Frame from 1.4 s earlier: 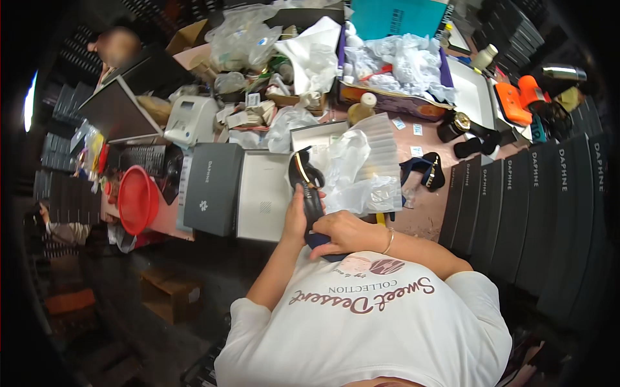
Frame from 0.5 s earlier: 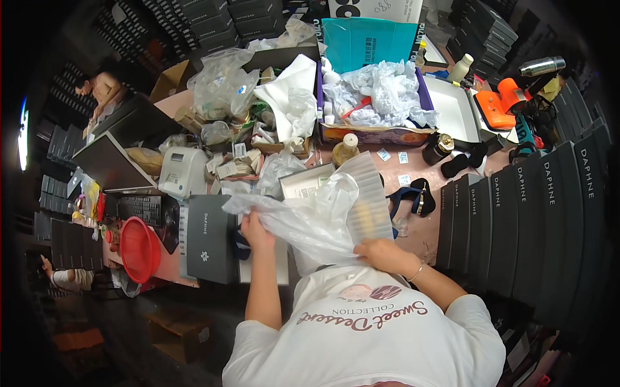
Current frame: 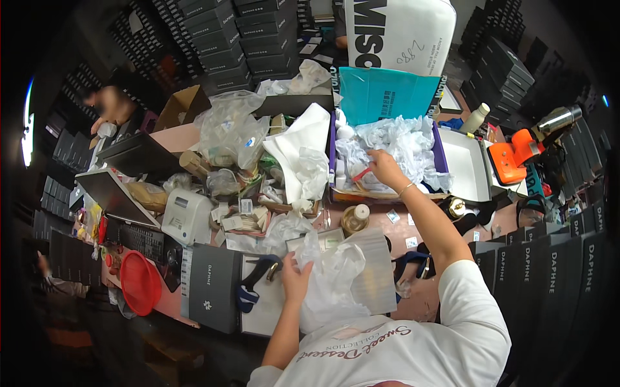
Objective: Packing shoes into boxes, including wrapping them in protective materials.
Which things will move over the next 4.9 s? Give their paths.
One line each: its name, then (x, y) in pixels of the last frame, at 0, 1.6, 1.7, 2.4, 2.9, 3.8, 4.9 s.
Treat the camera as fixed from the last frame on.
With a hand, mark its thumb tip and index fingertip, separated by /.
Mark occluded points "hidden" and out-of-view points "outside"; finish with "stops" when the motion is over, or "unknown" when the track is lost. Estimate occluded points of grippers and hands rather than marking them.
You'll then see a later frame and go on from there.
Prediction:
white tissue paper: (384, 160) (355, 198) (351, 208) (320, 277) (311, 285) (304, 268) (321, 269)
left hand: (310, 265)/(294, 256) (356, 220)/(317, 182) (353, 220)/(323, 185) (330, 305)/(336, 301) (299, 299)/(301, 298) (271, 251)/(273, 244) (321, 275)/(317, 265)
right hand: (372, 165)/(368, 155) (355, 186)/(351, 182) (354, 196)/(349, 189) (354, 305)/(352, 297) (376, 180)/(374, 174) (352, 308)/(354, 301) (336, 298)/(334, 286)

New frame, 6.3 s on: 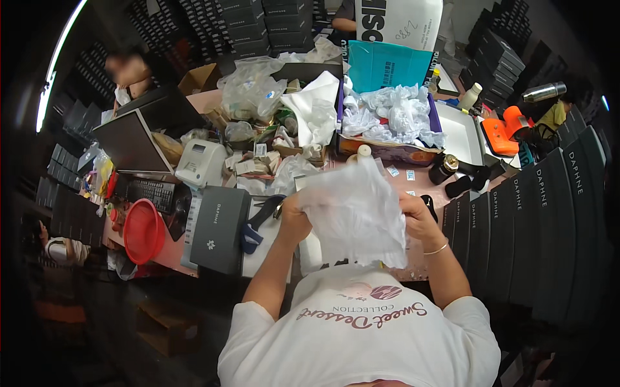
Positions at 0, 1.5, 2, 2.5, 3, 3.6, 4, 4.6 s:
navy high-heeled sandal: (427, 206) (427, 206) (427, 206) (427, 206) (427, 206) (427, 206) (427, 206) (398, 224)
white tissue paper: (353, 213) (344, 232) (352, 232) (341, 231) (341, 232) (350, 239) (373, 269) (410, 309)
left hand: (329, 211)/(329, 204) (338, 225)/(346, 216) (345, 231)/(345, 216) (341, 239)/(345, 226) (333, 238)/(341, 223) (338, 235)/(344, 226) (379, 257)/(381, 235) (397, 229)/(391, 222)
right hand: (393, 212)/(386, 209) (370, 226)/(349, 209) (357, 235)/(347, 217) (361, 242)/(351, 212) (363, 231)/(358, 218) (358, 248)/(359, 220) (376, 267)/(381, 238) (409, 313)/(412, 300)

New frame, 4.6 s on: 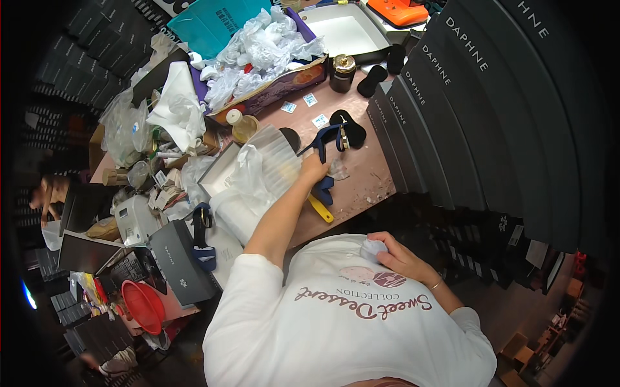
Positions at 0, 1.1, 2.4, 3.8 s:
navy high-heeled sandal: (325, 157) (237, 248) (235, 242) (213, 242)
white tissue paper: (374, 252) (251, 267) hidden (230, 266)
left hand: (329, 161)/(320, 156) (242, 233)/(260, 235) (234, 232)/(256, 225) (210, 241)/(227, 232)
right hand: (374, 257)/(372, 240) (250, 270)/(247, 264) (261, 293)/(253, 267) (266, 245)/(261, 236)

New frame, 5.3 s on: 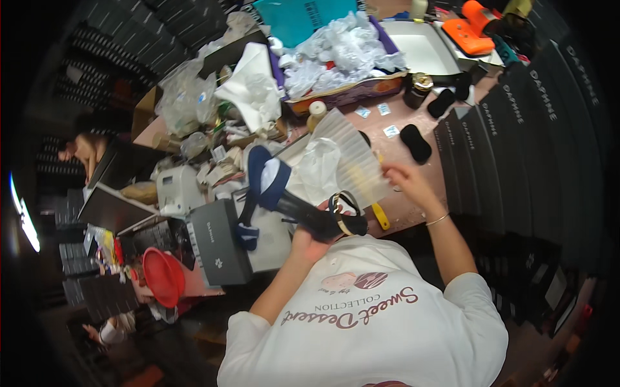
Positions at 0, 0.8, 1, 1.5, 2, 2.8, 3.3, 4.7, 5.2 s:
navy high-heeled sandal: (298, 205) (279, 197) (298, 238) (316, 232) (272, 224) (299, 241) (280, 233) (310, 222) (299, 241)
white tissue paper: (270, 176) (273, 187) (301, 277) (269, 259) (242, 242) (285, 242) (256, 240) hidden hidden
black shoe sponge: (416, 143) (315, 200) (320, 197) (314, 195) (382, 190) (381, 195) (380, 198) (345, 195) (351, 242)
left hand: (313, 206)/(329, 200) (285, 196)/(295, 185) (281, 197)/(302, 190) (275, 193)/(293, 184) (274, 197)/(293, 189) (299, 221)/(323, 217) (270, 219)/(290, 208) (285, 208)/(304, 201) (254, 206)/(269, 213)
right hand: (386, 179)/(382, 170) (329, 209)/(316, 175) (328, 212)/(319, 179) (304, 207)/(299, 200) (385, 195)/(372, 182) (335, 246)/(329, 241) (387, 210)/(377, 199) (356, 211)/(353, 179) (340, 246)/(334, 227)

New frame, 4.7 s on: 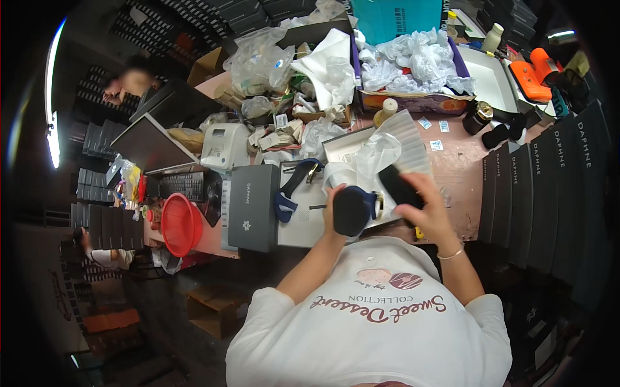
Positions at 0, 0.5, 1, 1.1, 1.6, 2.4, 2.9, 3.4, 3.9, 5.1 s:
navy high-heeled sandal: (354, 209) (341, 222) (340, 212) (329, 203) (360, 175) (444, 211) (450, 213) (420, 193) (372, 201) (388, 198)
black shoe sponge: (400, 189) (391, 238) (384, 219) (426, 185) (456, 159) stops
white fabric shoe bag: (376, 160) (376, 160) (376, 160) (376, 160) (376, 160) (376, 160) (363, 160) (330, 145) (336, 162) (353, 192)
left hand: (334, 189)/(353, 188) (310, 175)/(319, 188) (310, 166)/(314, 182) (293, 166)/(310, 184) (360, 188)/(377, 190) (394, 200)/(395, 185) (316, 146)/(324, 152) (324, 163)/(317, 160) (323, 195)/(330, 182) (395, 259)/(408, 254)
right hand: (408, 205)/(413, 175) (381, 237)/(378, 218) (404, 230)/(396, 217) (432, 199)/(430, 183) (369, 231)/(369, 178) (433, 247)/(433, 216) (457, 256)/(437, 226) (447, 242)/(412, 221) (380, 223)/(375, 199) (367, 209)/(362, 191)

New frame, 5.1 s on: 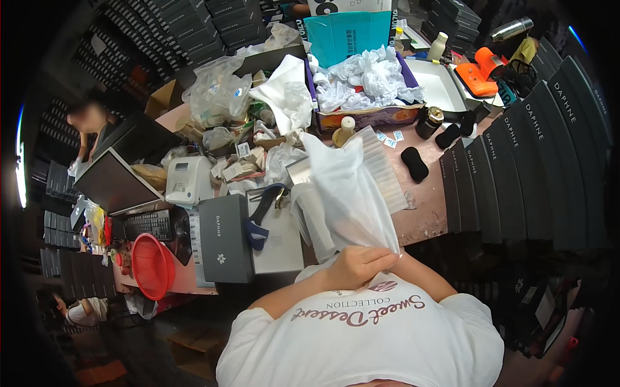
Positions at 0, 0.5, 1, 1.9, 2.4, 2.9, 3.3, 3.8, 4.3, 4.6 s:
navy high-heeled sandal: (360, 208) (340, 207) (319, 206) hidden hidden hidden hidden hidden hidden hidden
white fabric shoe bag: (351, 193) (323, 197) (323, 206) (307, 208) (421, 186) (319, 188) (322, 194) (318, 203) hidden hidden
translucent ribbed foam sheet: (383, 174) (383, 174) (383, 174) (383, 174) (336, 189) (304, 202) (309, 197) (314, 205) (321, 199) (329, 197)
left hand: (379, 262)/(391, 254) (331, 220)/(336, 208) (299, 184)/(301, 174) (309, 232)/(320, 212) (306, 209)/(293, 196) (282, 185)/(279, 190) (284, 184)/(279, 188) (286, 186)/(279, 189) (296, 176)/(303, 184) (316, 239)/(313, 221)
right hand: (343, 221)/(334, 206) (323, 221)/(320, 203) (340, 224)/(336, 181) (362, 210)/(348, 217) (434, 198)/(421, 184) (338, 211)/(339, 204) (334, 222)/(340, 215) (338, 217)/(343, 210) (335, 228)/(329, 217) (345, 223)/(337, 214)

